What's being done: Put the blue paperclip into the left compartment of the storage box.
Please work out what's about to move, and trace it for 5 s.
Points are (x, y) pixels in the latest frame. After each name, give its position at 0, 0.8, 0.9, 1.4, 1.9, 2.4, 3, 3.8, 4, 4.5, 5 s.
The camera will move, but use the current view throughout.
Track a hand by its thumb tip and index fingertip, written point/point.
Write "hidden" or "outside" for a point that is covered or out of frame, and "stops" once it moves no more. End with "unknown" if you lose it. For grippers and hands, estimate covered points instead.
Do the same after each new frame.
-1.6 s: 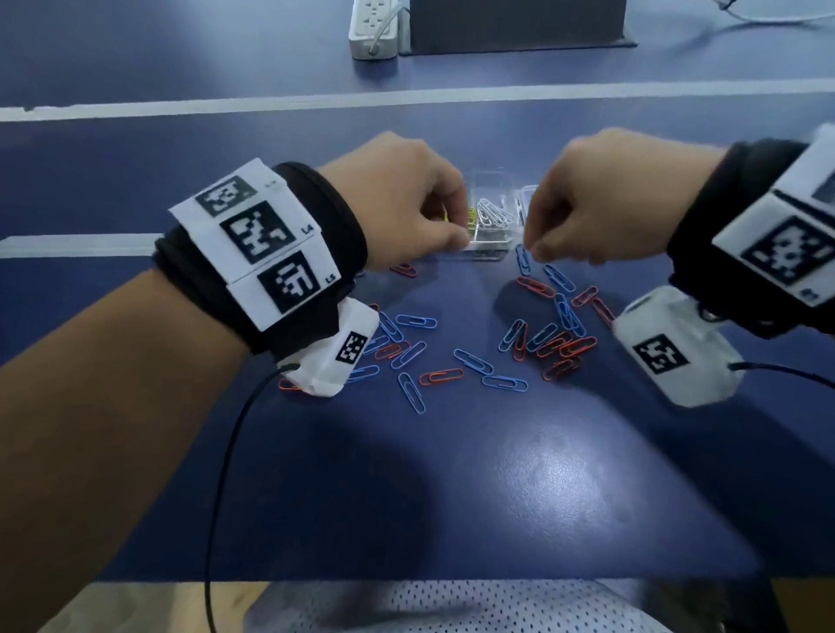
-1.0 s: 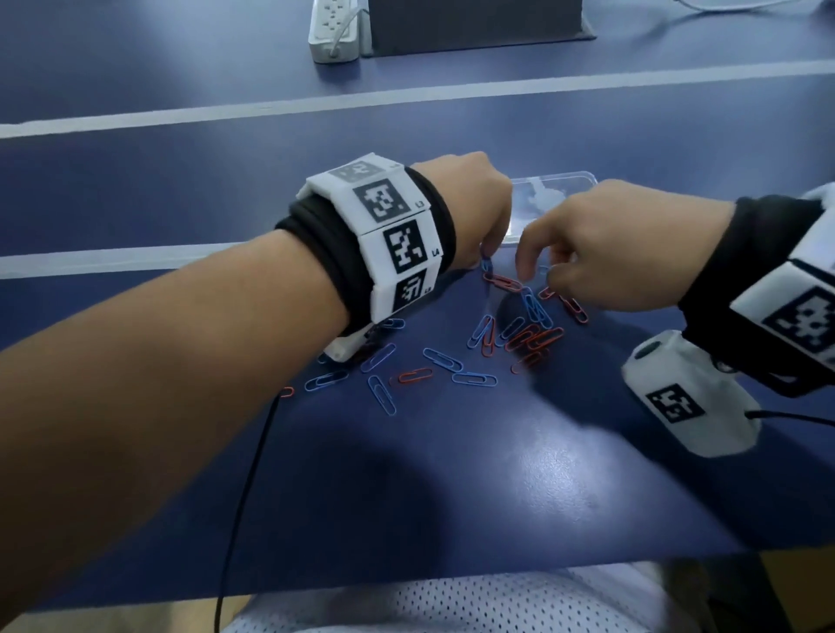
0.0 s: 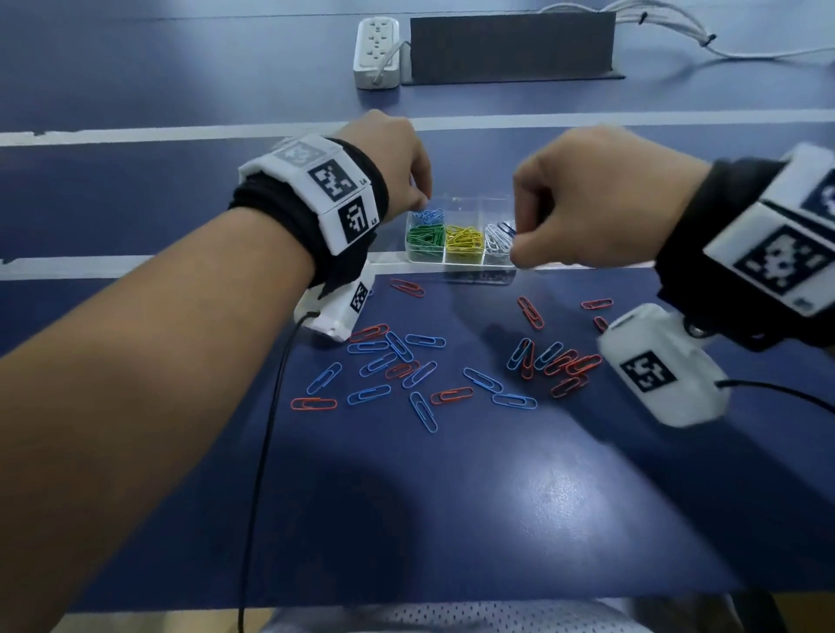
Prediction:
blue paperclip: hidden (358, 293) (358, 293) (365, 293) (364, 275) hidden hidden hidden hidden hidden hidden
left hand: (432, 195)/(435, 195) (374, 265)/(380, 250) (372, 269)/(379, 254) (367, 293)/(371, 276) (352, 272)/(360, 273) (370, 311)/(341, 301) (354, 295)/(371, 311) (416, 194)/(433, 194) (429, 189)/(439, 185) (417, 201)/(430, 157) (404, 198)/(424, 137)
right hand: (509, 254)/(525, 247) (416, 193)/(402, 180) (417, 186)/(399, 178) (396, 313)/(388, 312) (405, 326)/(380, 336) (390, 318)/(388, 320) (390, 335)/(366, 354) (456, 183)/(438, 178) (445, 182)/(441, 174) (420, 169)/(421, 177) (439, 174)/(432, 177)

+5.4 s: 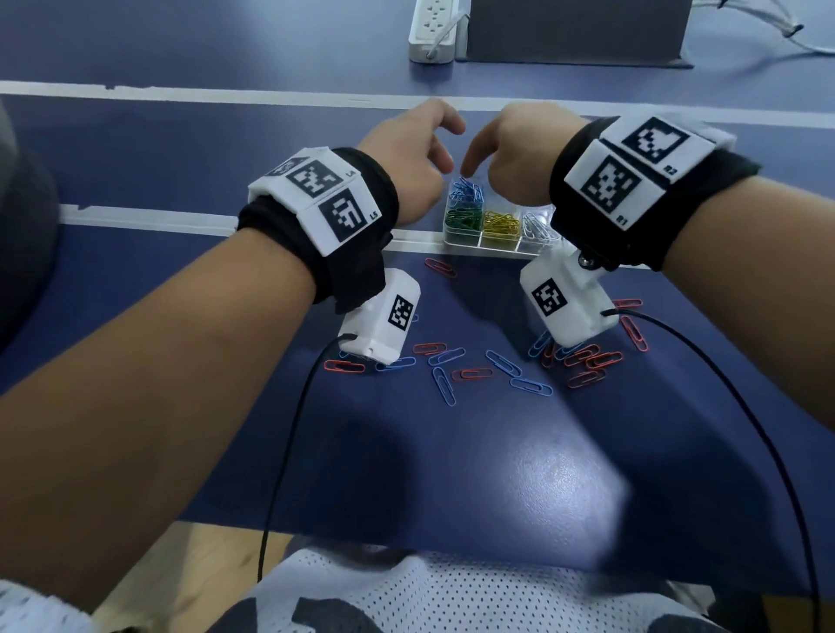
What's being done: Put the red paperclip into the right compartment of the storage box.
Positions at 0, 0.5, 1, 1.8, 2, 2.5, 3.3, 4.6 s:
left hand: (431, 176)/(463, 130) (404, 266)/(407, 263) (408, 326)/(394, 324) (418, 368)/(408, 354) (408, 362)/(410, 353) (364, 301)/(379, 327) (377, 334)/(371, 342) (543, 371)/(536, 373)
right hand: (495, 164)/(466, 161) (504, 171)/(460, 192) (486, 352)/(471, 350) (441, 347)/(430, 363) (448, 360)/(429, 364) (447, 357)/(418, 365) (436, 384)/(441, 384) (586, 340)/(575, 346)

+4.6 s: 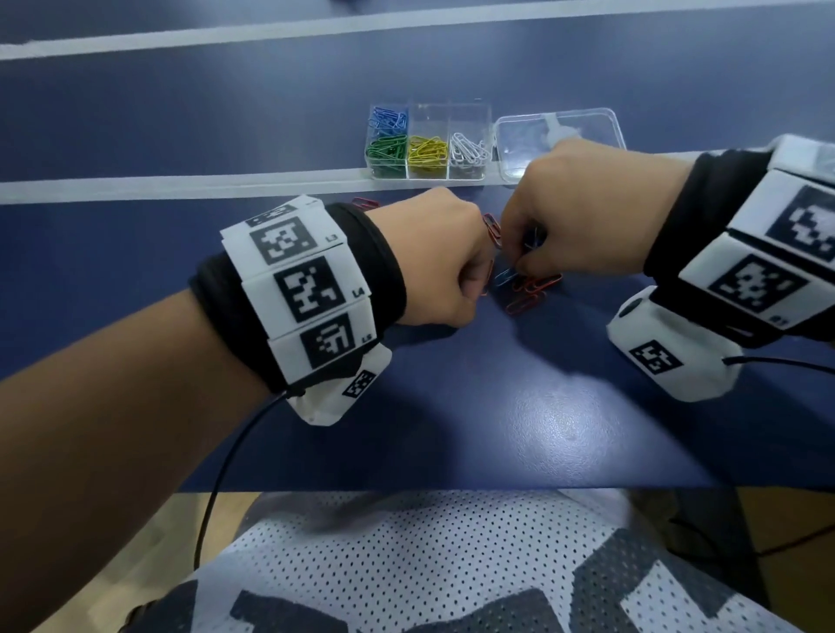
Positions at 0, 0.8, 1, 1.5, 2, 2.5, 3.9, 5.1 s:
left hand: (473, 299)/(467, 302) (460, 282)/(463, 293) (460, 280)/(459, 280) (455, 272)/(466, 279) (434, 201)/(442, 191) (420, 93)/(422, 90) (395, 60)/(398, 2) (371, 190)/(380, 195)
right hand: (518, 262)/(508, 270) (484, 241)/(474, 258) (481, 234)/(438, 242) (445, 277)/(458, 243) (450, 149)/(443, 137) (415, 94)/(428, 93) (438, 39)/(425, 68) (497, 196)/(491, 216)

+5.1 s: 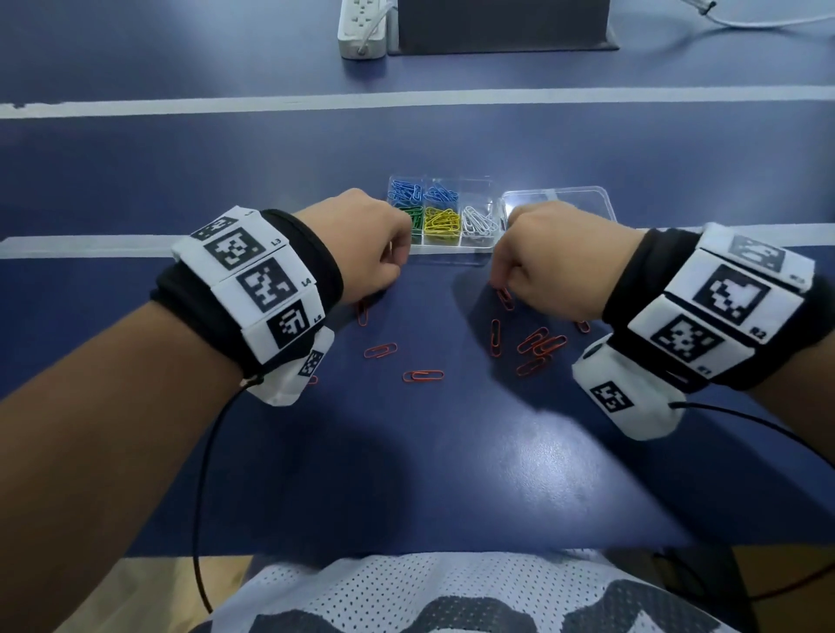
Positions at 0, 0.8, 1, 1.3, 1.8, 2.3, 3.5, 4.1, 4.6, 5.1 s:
left hand: (395, 257)/(403, 262) (348, 285)/(373, 289) (357, 298)/(385, 296) (366, 314)/(402, 325) (344, 355)/(355, 361) (303, 357)/(330, 357) (466, 157)/(488, 143) (469, 140)/(485, 103) (469, 143)/(465, 80) (466, 152)/(459, 88)
right hand: (509, 266)/(502, 281) (484, 297)/(453, 314) (502, 330)/(472, 338) (501, 351)/(481, 362) (408, 368)/(395, 368) (382, 342)/(363, 339) (512, 164)/(486, 163) (483, 149)/(472, 167) (481, 139)/(478, 149) (506, 141)/(482, 154)

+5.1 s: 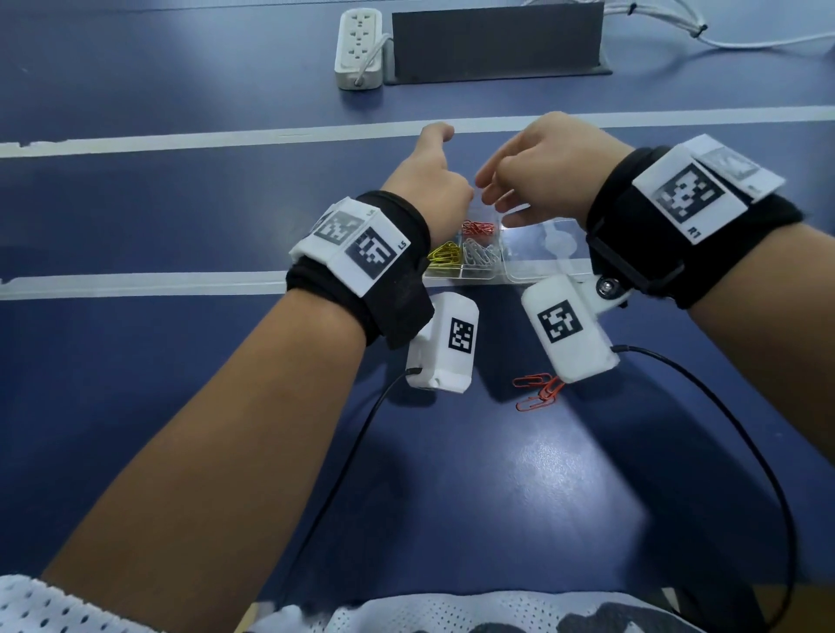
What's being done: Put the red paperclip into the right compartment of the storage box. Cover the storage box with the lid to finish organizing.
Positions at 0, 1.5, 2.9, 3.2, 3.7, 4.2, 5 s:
clear plastic lid: (551, 248) (551, 248) (551, 248) (551, 248) (563, 254) (556, 220) (444, 237)
bunch of red paperclips: (538, 390) (597, 395) (481, 231) (481, 231) (481, 231) (481, 231) hidden
left hand: (462, 191)/(454, 126) (553, 390)/(546, 386) (483, 215)/(484, 218) (492, 228)/(483, 205) (503, 219)/(481, 206) (462, 165)/(440, 172) (403, 294)/(393, 227)
right hand: (501, 179)/(479, 191) (591, 408)/(572, 391) (520, 195)/(487, 195) (544, 226)/(524, 213) (562, 296)/(538, 227) (543, 262)/(526, 191) (439, 271)/(426, 212)

